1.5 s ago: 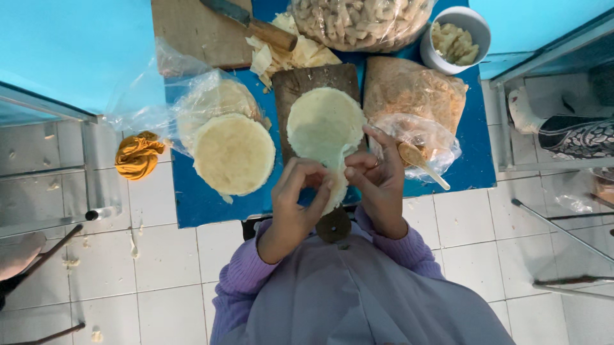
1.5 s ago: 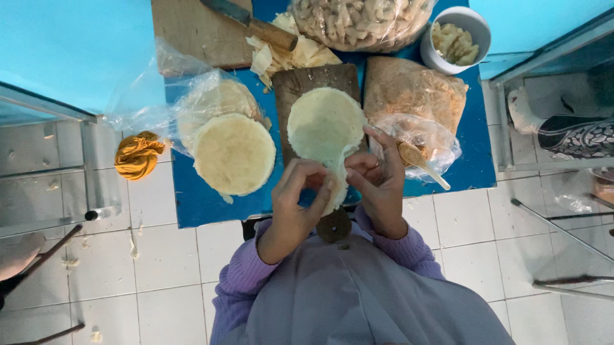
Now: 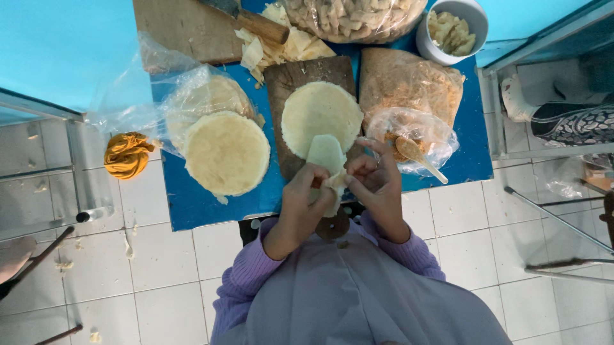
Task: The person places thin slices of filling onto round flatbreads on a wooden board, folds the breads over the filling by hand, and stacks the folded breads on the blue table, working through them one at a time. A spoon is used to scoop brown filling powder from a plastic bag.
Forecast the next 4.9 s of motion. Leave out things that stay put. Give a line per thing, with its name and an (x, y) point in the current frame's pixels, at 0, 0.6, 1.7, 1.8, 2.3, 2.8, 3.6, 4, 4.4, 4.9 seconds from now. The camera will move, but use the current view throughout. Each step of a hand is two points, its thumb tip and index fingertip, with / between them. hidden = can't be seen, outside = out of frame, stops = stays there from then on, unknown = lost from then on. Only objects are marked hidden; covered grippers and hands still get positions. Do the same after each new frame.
thin round flatbread: (327, 165) (329, 176) (326, 198) (328, 181) (326, 186) (330, 200) (411, 153) (321, 118) (314, 121) (313, 137)
thin round flatbread: hidden hidden (313, 173) (312, 177) (304, 192) (317, 186) (197, 193) (210, 194) (220, 192) (235, 185)
left hand: (328, 183)/(326, 179) (319, 177)/(315, 180) (309, 183)/(300, 182) (322, 188)/(310, 181) (294, 182)/(298, 176) (325, 183)/(321, 184) (180, 185)/(193, 177) (196, 191)/(204, 180) (208, 186)/(216, 175) (244, 179)/(251, 172)
right hand: (347, 180)/(362, 141) (349, 185)/(364, 148) (345, 195)/(364, 146) (331, 203)/(353, 151) (355, 170)/(372, 142) (333, 194)/(343, 157) (413, 144)/(434, 115) (354, 115)/(365, 65) (355, 120)/(361, 59) (331, 128)/(349, 67)

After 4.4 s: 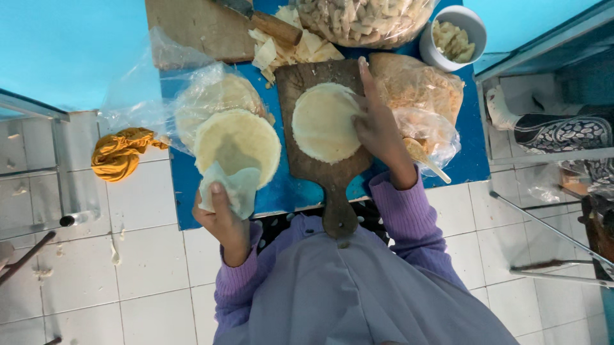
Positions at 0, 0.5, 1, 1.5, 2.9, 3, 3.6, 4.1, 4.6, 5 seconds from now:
thin round flatbread: (328, 120) (334, 133) (334, 133) hidden hidden hidden hidden hidden hidden hidden
thin round flatbread: (230, 190) (247, 183) (337, 107) (329, 120) stops
stack of yellowish round flatbreads: (237, 149) (237, 149) (237, 149) (237, 149) (319, 171) (323, 174) (333, 183) (330, 184) (271, 170) (258, 170)
thin bunch of pale round flatbreads: hidden hidden hidden hidden hidden hidden hidden (345, 180) (367, 151) (383, 146)
left hand: (215, 185)/(222, 174) (251, 178)/(257, 172) (315, 125)/(317, 115) (309, 157)/(310, 142) (315, 184)/(312, 178) (322, 188)/(319, 185) (340, 199)/(328, 199) (306, 195)/(309, 187) (225, 184)/(236, 165) (269, 186)/(261, 175)
right hand: (358, 123)/(366, 63) (336, 129)/(359, 69) (373, 106)/(395, 75) (371, 145)/(355, 127) (325, 204)/(343, 153) (329, 200)/(349, 152) (335, 210)/(346, 155) (353, 179)/(369, 138) (410, 155)/(435, 117) (399, 162)/(433, 152)

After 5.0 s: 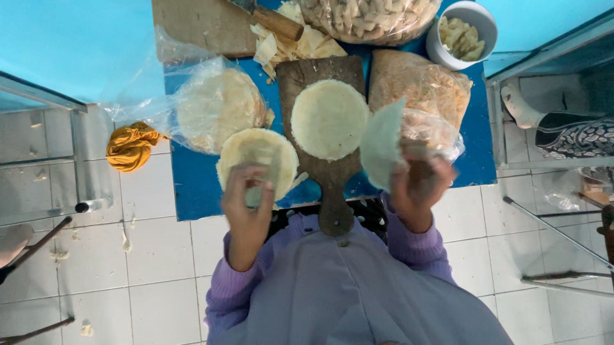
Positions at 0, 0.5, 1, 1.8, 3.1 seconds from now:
thin bunch of pale round flatbreads: (383, 146) (314, 169) (312, 163) (315, 167) (312, 170)
left hand: (268, 182)/(261, 171) (307, 180)/(304, 172) (319, 184)/(313, 174) (312, 186)/(309, 183) (313, 184)/(310, 179)
right hand: (399, 162)/(433, 153) (325, 215)/(338, 177) (333, 197)/(344, 164) (334, 176)/(343, 143) (331, 180)/(341, 150)

